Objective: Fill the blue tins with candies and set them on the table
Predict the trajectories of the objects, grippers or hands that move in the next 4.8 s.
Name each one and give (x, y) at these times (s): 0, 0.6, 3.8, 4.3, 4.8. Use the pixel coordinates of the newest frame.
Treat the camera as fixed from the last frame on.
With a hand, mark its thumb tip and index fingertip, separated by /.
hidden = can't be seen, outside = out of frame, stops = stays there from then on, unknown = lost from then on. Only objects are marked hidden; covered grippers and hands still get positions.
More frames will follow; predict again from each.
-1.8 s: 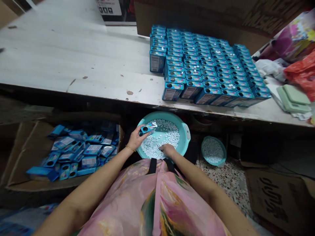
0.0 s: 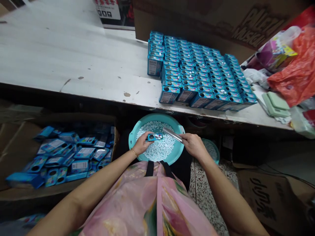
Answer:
blue candy tin: (155, 137) (146, 127) (153, 70) stops
blue candy tin: hidden hidden hidden (121, 148) (140, 136)
narrow metal scoop: (172, 134) (170, 137) (159, 139) (158, 153) (166, 137)
left hand: (153, 141)/(153, 134) (143, 131)/(143, 121) unknown
right hand: (183, 140)/(177, 137) (180, 142)/(175, 139) (166, 145)/(164, 142) (163, 155)/(156, 154) (177, 146)/(170, 142)

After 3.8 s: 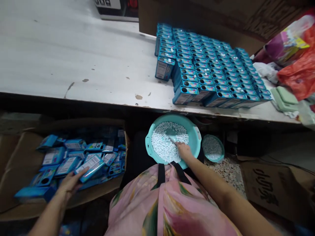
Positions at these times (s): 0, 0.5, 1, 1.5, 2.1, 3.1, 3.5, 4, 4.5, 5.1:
blue candy tin: hidden (140, 155) (157, 140) (166, 140) (169, 140) (159, 134) (162, 133) (164, 137) (168, 138) (162, 134)
narrow metal scoop: (172, 140) (172, 154) (184, 139) (188, 140) (190, 142) (172, 153) (181, 143) (184, 140) (188, 141) (173, 151)
right hand: (180, 146)/(177, 143) (178, 156)/(171, 155) (197, 148)/(187, 144) (201, 142)/(193, 142) (202, 140)/(197, 140) (178, 155)/(172, 153) (193, 148)/(186, 145) (198, 142)/(195, 147) (201, 141)/(196, 144) (178, 153)/(173, 154)

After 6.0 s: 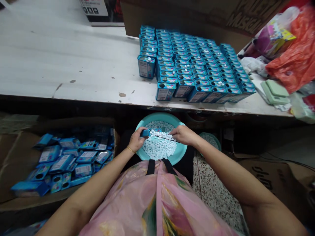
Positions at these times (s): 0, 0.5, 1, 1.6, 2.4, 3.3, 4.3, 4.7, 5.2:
blue candy tin: (149, 133) (149, 132) (145, 131) (146, 131) (148, 132) (136, 91) (150, 72) stops
blue candy tin: hidden hidden hidden hidden hidden hidden hidden (91, 153) (122, 140)
narrow metal scoop: (162, 136) (168, 133) (158, 149) (163, 136) (164, 134) (156, 147) (161, 148) (165, 140) (160, 151)
left hand: (147, 137)/(147, 130) (146, 136)/(146, 130) (142, 136)/(138, 130) (145, 136)/(142, 130) (146, 137)/(145, 130) (135, 96)/(130, 87) unknown
right hand: (175, 137)/(173, 142) (180, 135)/(176, 138) (162, 150)/(159, 150) (175, 141)/(169, 141) (175, 134)/(172, 139) (166, 149)/(159, 149) (167, 151)/(165, 150) (172, 144)/(170, 142) (164, 152)/(159, 152)

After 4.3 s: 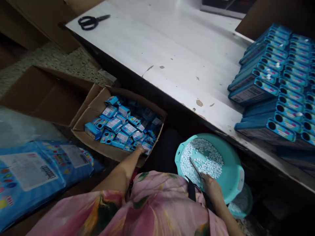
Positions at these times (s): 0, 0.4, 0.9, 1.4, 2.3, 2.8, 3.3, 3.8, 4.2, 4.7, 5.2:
blue candy tin: hidden (142, 135) (185, 152) (209, 150) (206, 152) (202, 150) (206, 151) (209, 155) (206, 150) (206, 149) (207, 157)
narrow metal scoop: (196, 168) (205, 164) (195, 172) (225, 171) (231, 165) (223, 167) (215, 169) (228, 172) (203, 159) (201, 170) (220, 169)
right hand: (204, 178)/(200, 174) (213, 175)/(209, 169) (199, 177)/(193, 171) (239, 190)/(226, 179) (242, 178)/(234, 170) unknown

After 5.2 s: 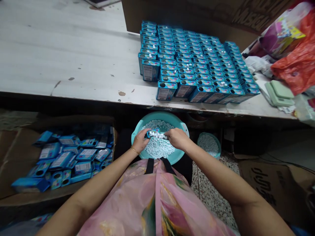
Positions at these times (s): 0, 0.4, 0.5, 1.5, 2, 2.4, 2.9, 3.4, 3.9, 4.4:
narrow metal scoop: (158, 135) (168, 132) (170, 132) (163, 136) (160, 134) (161, 135) (161, 147) (159, 136) (160, 136) (167, 137)
right hand: (170, 137)/(167, 139) (179, 135)/(173, 134) (177, 135)/(172, 133) (172, 138)/(166, 138) (173, 135)/(169, 136) (170, 138)/(167, 137) (169, 148)/(164, 147) (170, 138)/(167, 140) (171, 138)/(168, 138) (179, 139)/(172, 137)

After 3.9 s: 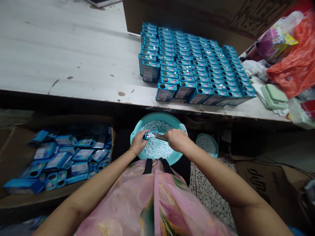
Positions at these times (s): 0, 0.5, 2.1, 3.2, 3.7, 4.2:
blue candy tin: (150, 135) (151, 136) (150, 76) stops
narrow metal scoop: (159, 137) (166, 137) (204, 115) hidden hidden hidden
large teal basin of white candies: (158, 139) (158, 139) (158, 139) (164, 144) (139, 141) outside
left hand: (147, 139)/(150, 131) (146, 141)/(151, 132) (125, 139)/(124, 132) (141, 147)/(139, 145) (122, 168)/(120, 163) outside
right hand: (170, 138)/(167, 139) (178, 140)/(171, 138) (202, 125)/(202, 121) (187, 122)/(184, 116) (191, 121)/(185, 111) (192, 120)/(185, 111)

